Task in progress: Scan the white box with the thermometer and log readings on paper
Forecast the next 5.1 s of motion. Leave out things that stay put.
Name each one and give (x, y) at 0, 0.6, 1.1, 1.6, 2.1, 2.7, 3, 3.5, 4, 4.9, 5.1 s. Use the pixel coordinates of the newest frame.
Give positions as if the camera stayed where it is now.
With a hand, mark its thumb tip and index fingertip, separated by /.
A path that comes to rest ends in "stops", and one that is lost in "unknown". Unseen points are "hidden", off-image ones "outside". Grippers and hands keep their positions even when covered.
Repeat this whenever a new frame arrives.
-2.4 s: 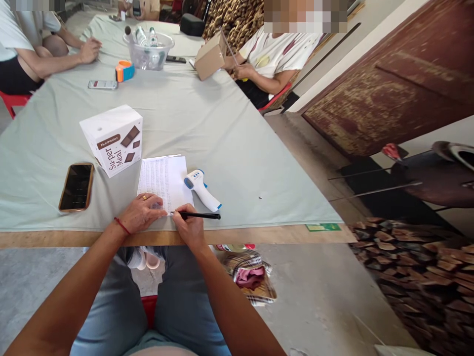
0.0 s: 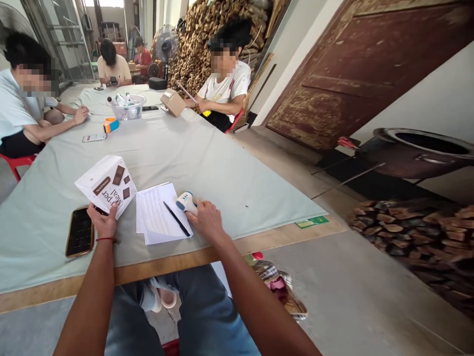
white Super Meal box: (107, 186) (131, 198) (133, 197) (134, 198) (133, 198) (110, 188) (112, 185) stops
white and blue infrared thermometer: (188, 204) (161, 220) (151, 225) (150, 226) (151, 226) (174, 219) (190, 214) (199, 209) (191, 201) (199, 209) (199, 209)
black pen: (176, 219) (176, 219) (176, 219) (176, 219) (176, 219) (176, 219) (176, 219) (176, 219) (176, 219) (198, 241) (202, 240)
left hand: (116, 203)/(98, 198) (123, 208)/(123, 204) (124, 209)/(125, 203) (124, 209)/(125, 205) (126, 211)/(125, 203) (115, 205)/(99, 200) (118, 204)/(97, 198) (143, 218)/(143, 215) (153, 232)/(151, 224) (152, 240)/(169, 241) (153, 240)/(170, 242)
right hand: (188, 212)/(192, 203) (157, 229)/(156, 233) (147, 233)/(147, 239) (147, 233)/(145, 238) (148, 234)/(149, 240) (169, 228)/(168, 231) (185, 222)/(181, 221) (195, 216)/(197, 209) (189, 211)/(191, 205) (188, 232)/(179, 223) (179, 229)/(179, 228)

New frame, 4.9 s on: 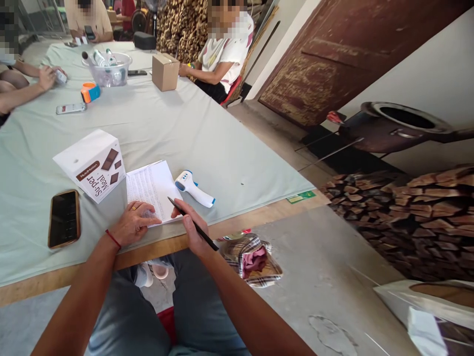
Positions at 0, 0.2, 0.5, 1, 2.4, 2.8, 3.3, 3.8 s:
right hand: (182, 215)/(172, 206) (173, 211)/(172, 210) (171, 218)/(171, 220) (170, 222)/(169, 223) (171, 223)/(170, 224) stops

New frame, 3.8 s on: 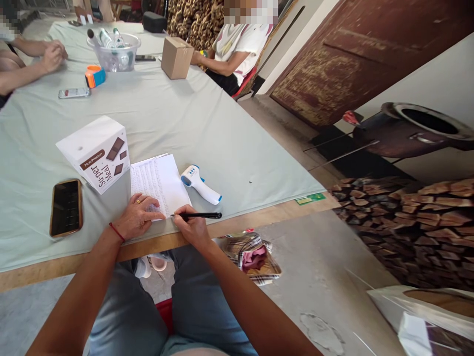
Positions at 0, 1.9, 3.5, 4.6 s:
black pen: (197, 215) (206, 227) (184, 345) (149, 223)
stack of white log sheets: (159, 186) (160, 189) (154, 234) (146, 238)
left hand: (149, 218)/(164, 220) (135, 197)/(135, 200) (142, 211)/(141, 198) (105, 172)/(74, 160)
right hand: (177, 216)/(176, 217) (170, 212)/(172, 204) (151, 272)/(142, 264) (155, 267)/(162, 224)

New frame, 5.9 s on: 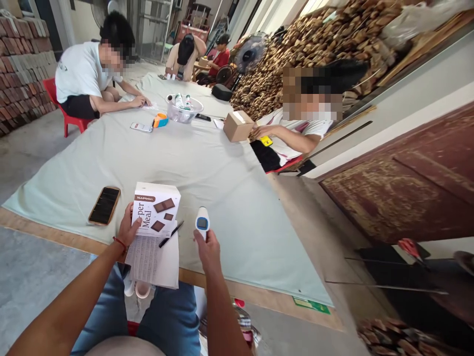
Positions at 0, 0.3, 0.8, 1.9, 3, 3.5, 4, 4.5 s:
white Super Meal box: (156, 210) (154, 207) (156, 204) (156, 205) (157, 200) (148, 174) (157, 181) (154, 176)
white and blue infrared thermometer: (202, 223) (172, 219) (170, 215) (171, 214) (213, 245) (199, 239) (202, 223) (206, 230)
left hand: (140, 217)/(136, 202) (140, 216)/(138, 203) (141, 214)/(141, 204) (141, 213)/(140, 201) (148, 212)/(140, 201) (146, 188)/(134, 181) (150, 212)/(144, 202) (141, 196)/(137, 186)
right hand: (194, 230)/(195, 230) (166, 228)/(167, 233) (161, 220)/(160, 226) (160, 218)/(161, 226) (198, 247)/(198, 253) (192, 246)/(192, 239) (199, 230)/(205, 225) (189, 228)/(183, 223)

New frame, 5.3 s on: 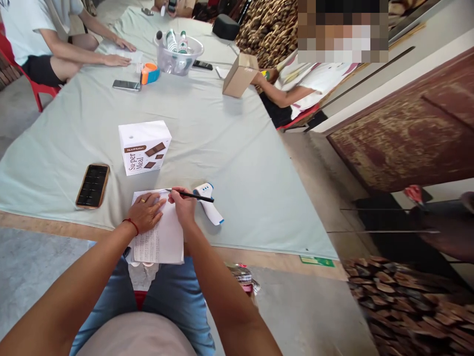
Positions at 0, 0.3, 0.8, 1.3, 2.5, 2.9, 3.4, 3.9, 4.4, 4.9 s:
black pen: (192, 195) (184, 196) (180, 196) (179, 196) (182, 196) stops

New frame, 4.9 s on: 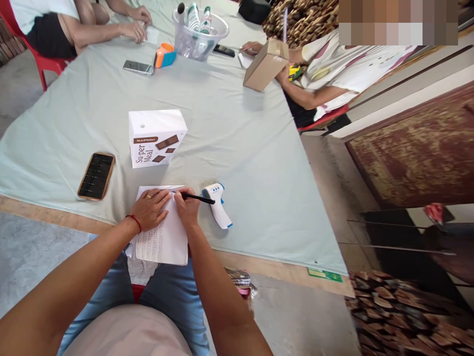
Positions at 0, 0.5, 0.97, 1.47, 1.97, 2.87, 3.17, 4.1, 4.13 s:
white Super Meal box: (156, 137) (156, 137) (156, 137) (156, 137) (156, 137) (160, 138) (180, 141) (180, 134) (180, 134)
white and blue infrared thermometer: (217, 204) (217, 204) (217, 204) (217, 204) (217, 204) (211, 173) (208, 161) (195, 159) (194, 160)
black pen: (195, 197) (197, 197) (196, 197) (200, 198) (178, 211) stops
left hand: (166, 211)/(172, 196) (167, 211)/(172, 197) (167, 211)/(172, 197) (166, 210)/(171, 198) (161, 207)/(166, 199) (152, 154)/(137, 139) (166, 148)/(160, 144) stops
right hand: (179, 192)/(179, 194) (180, 192)/(179, 194) (180, 193)/(179, 194) (182, 191)/(182, 193) (191, 204)/(185, 189) unknown

